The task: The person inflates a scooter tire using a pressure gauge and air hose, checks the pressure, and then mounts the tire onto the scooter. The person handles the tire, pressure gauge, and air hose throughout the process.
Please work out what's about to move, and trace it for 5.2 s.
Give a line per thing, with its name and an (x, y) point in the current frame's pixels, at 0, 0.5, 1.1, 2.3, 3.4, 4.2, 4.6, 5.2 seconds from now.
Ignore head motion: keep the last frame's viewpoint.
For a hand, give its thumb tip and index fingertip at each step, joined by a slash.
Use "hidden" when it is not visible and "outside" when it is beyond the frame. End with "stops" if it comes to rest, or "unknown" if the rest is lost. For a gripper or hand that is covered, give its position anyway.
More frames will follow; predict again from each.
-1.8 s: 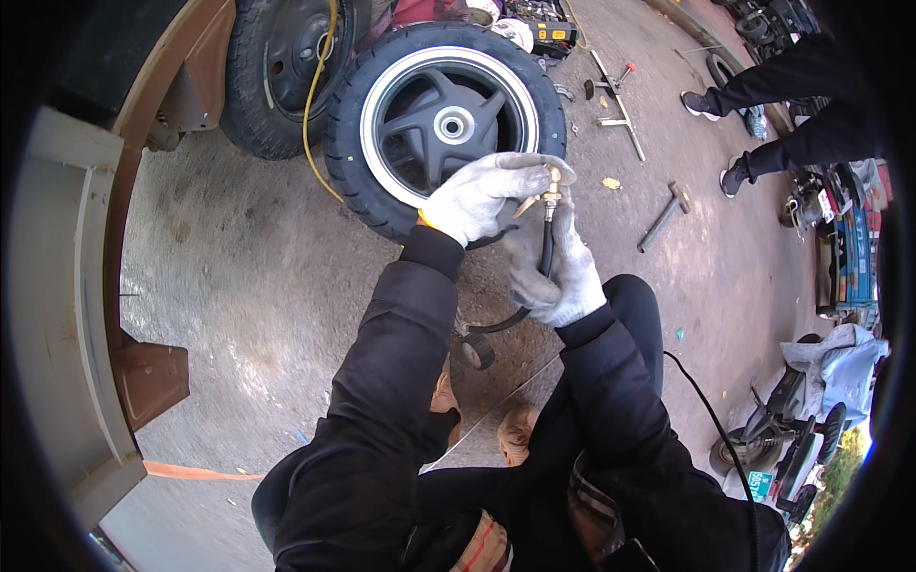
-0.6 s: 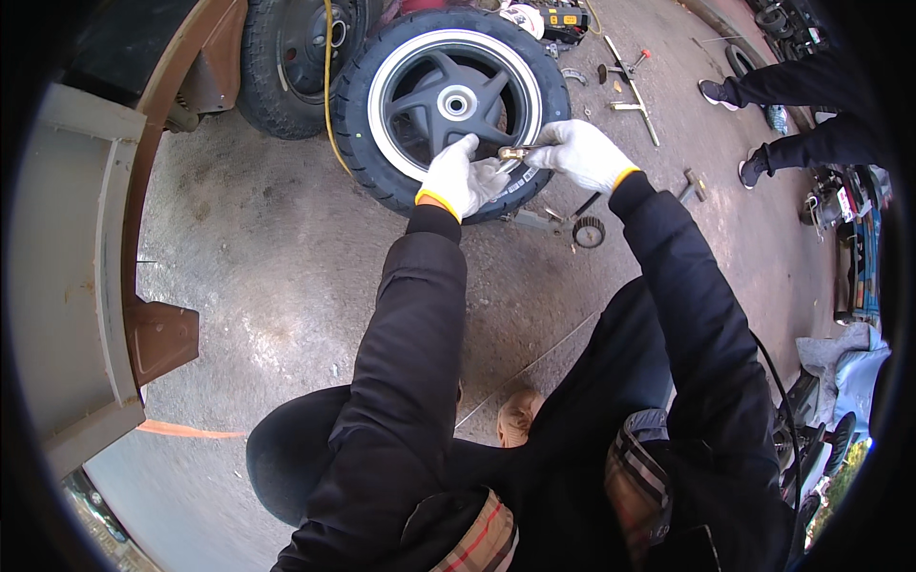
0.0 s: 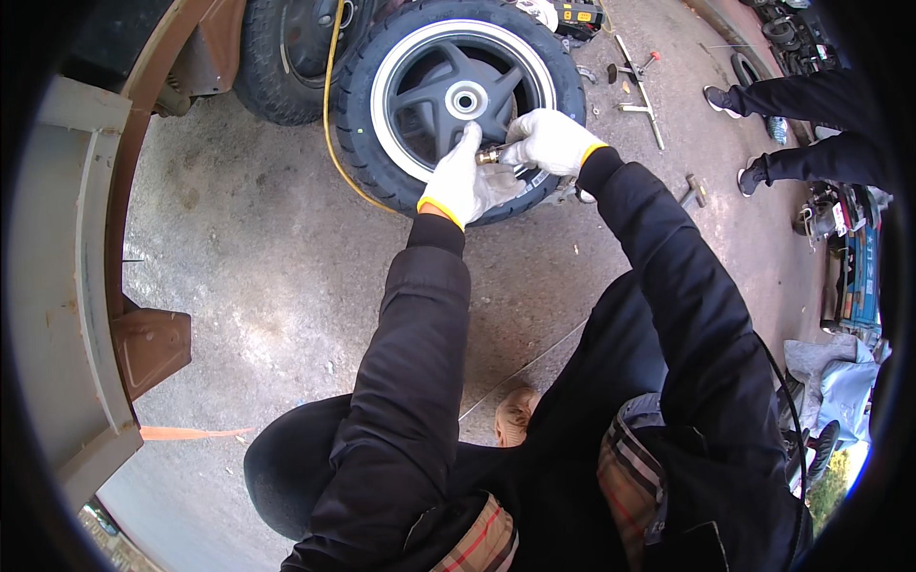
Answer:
tire inflator with pressure gauge and air hose: (581, 193) (569, 204) (559, 205) (550, 207) (559, 209) (564, 247) (550, 258) (542, 261)
left hand: (470, 122)/(492, 148) (468, 126)/(492, 140) (478, 145)/(498, 147) (475, 145)/(497, 144) (542, 212)/(545, 222) (517, 216)/(523, 221) (510, 223)/(513, 240) (506, 222)/(504, 232)

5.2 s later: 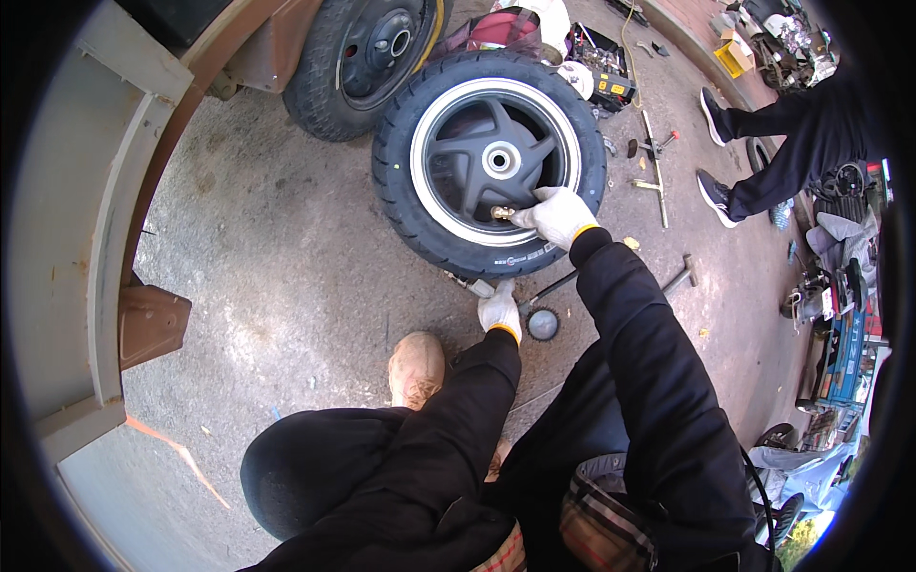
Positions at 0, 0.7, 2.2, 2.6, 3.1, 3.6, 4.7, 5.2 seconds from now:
scooter wheel with black tire and silver rim: (497, 160) (499, 161) (522, 166) (541, 167) (666, 222) (635, 296) (630, 285) (634, 280)
tire inflator with pressure gauge and air hose: (535, 319) (533, 312) (473, 377) (511, 325) stops
left hand: (507, 276)/(502, 284) (399, 135)/(387, 142) (465, 136)/(419, 125) (524, 158)/(452, 128) (666, 269)/(676, 169) (691, 267)/(657, 254) (661, 278)/(646, 287) (635, 291)/(624, 298)
right hand: (515, 219)/(535, 201) (528, 221)/(521, 214) (501, 342)/(473, 349) (608, 249)/(579, 268) (579, 286)/(558, 272) (627, 322)/(623, 314) (682, 330)/(672, 299) (713, 300)/(695, 282)

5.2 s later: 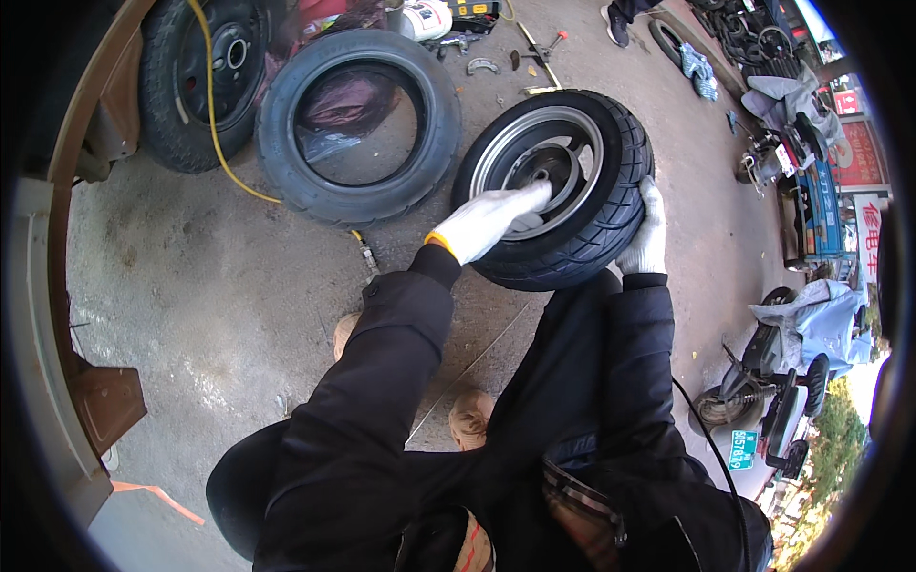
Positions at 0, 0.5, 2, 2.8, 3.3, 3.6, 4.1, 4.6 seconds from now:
scooter wheel with black tire and silver rim: (552, 186) (539, 174) (488, 207) (535, 179) (679, 57) (724, 29) (739, 83) (619, 66)
left hand: (542, 194)/(542, 207) (555, 283)/(525, 202) (565, 261)/(455, 222) (576, 194)/(464, 166) unknown
right hand: (645, 177)/(619, 165) (616, 166)/(593, 156) (524, 317)/(538, 276) (622, 257)/(581, 248) (697, 181)/(654, 171) (811, 132)/(761, 98) (823, 133)/(793, 102) (680, 122)/(665, 70)

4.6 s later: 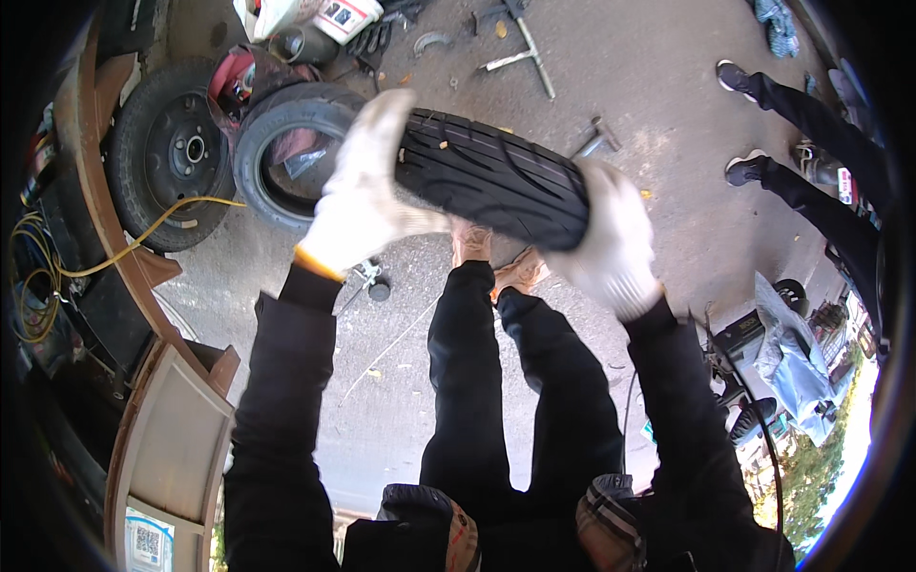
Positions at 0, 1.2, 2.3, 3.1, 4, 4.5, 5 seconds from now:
scooter wheel with black tire and silver rim: (490, 179) (491, 176) (496, 172) (490, 132) (477, 198) (451, 168) (435, 149)
left hand: (428, 219)/(409, 104) (439, 212)/(468, 143) (434, 206)/(447, 132) (433, 162)/(418, 92) (468, 254)/(443, 184) (426, 221)/(368, 179) (403, 229)/(338, 188)
right hand: (559, 240)/(586, 157) (513, 222)/(518, 151) (545, 185)/(550, 142) (564, 170)/(582, 103) (541, 207)/(551, 128) (511, 163)/(540, 101) (496, 136)/(531, 78)

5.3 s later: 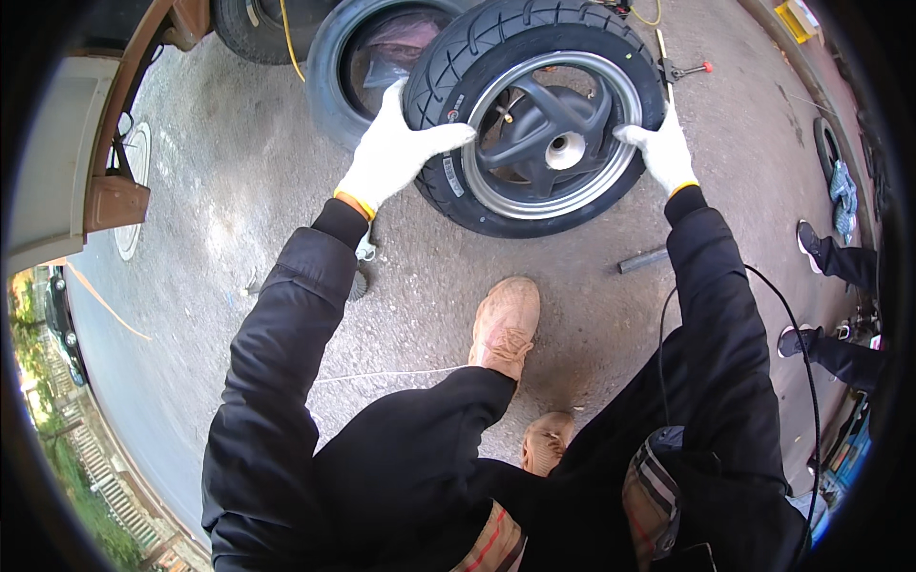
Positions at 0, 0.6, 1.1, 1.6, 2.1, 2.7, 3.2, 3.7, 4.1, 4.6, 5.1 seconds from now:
scooter wheel with black tire and silver rim: (538, 122) (500, 132) (504, 127) (496, 123) stops
tire inflator with pressure gauge and air hose: (359, 275) (359, 275) (359, 273) (289, 310) (222, 410) (392, 386) (389, 329) (395, 296) (401, 314) (414, 308) (440, 244)
left hand: (468, 134)/(407, 83) (346, 152)/(357, 153) (379, 255)/(339, 239) (271, 261)/(296, 262) (201, 344)/(222, 310) (372, 344)/(390, 323) (394, 305)/(391, 297) (407, 274)/(419, 278) (407, 270)/(403, 274) (519, 156)/(492, 146) (516, 77)/(497, 114)
right hand: (617, 128)/(646, 97) (574, 120)/(608, 87) (576, 144)/(618, 129) (526, 239)/(524, 232) (462, 291)/(456, 322) (547, 195)/(537, 175) (505, 122)/(490, 119) (472, 116)/(462, 110) (478, 150)/(466, 147) (448, 180)/(436, 177) (516, 109)/(425, 138)

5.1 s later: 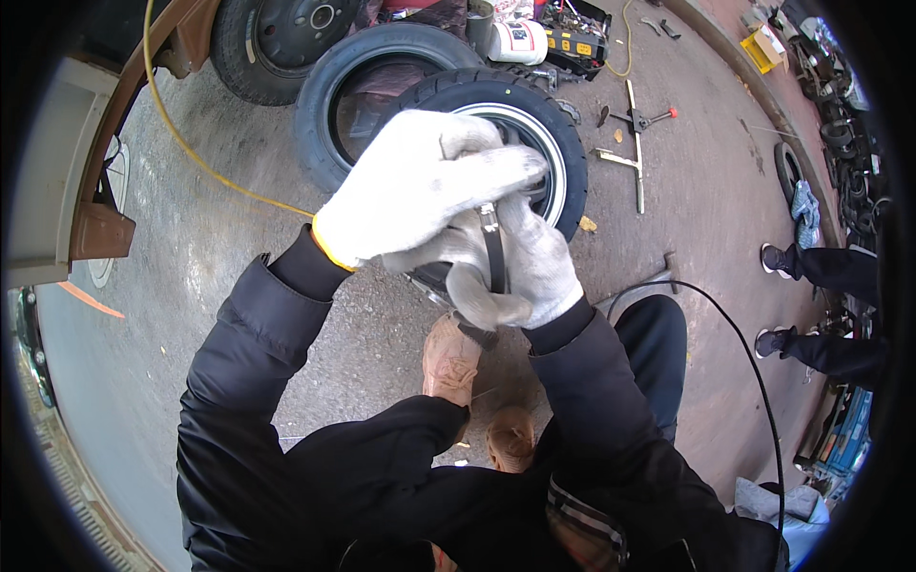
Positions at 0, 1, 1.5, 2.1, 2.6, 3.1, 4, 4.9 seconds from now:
tire inflator with pressure gauge and air hose: (472, 317) (501, 327) (491, 351) (543, 206) (546, 205) (554, 213) (559, 214) (548, 215)
left hand: (527, 166)/(501, 191) (446, 211)/(458, 198) (434, 173)/(451, 170) (431, 172)/(454, 166) (430, 172)/(456, 172) (438, 174)/(455, 157) (536, 271)/(514, 242) (523, 257)/(518, 247)
right hand: (516, 184)/(427, 204) (491, 230)/(497, 214) (540, 220)/(538, 195) (461, 162)/(460, 145) (459, 156)/(460, 142) (451, 155)/(455, 143) (443, 155)/(446, 143) (446, 151)/(447, 141)

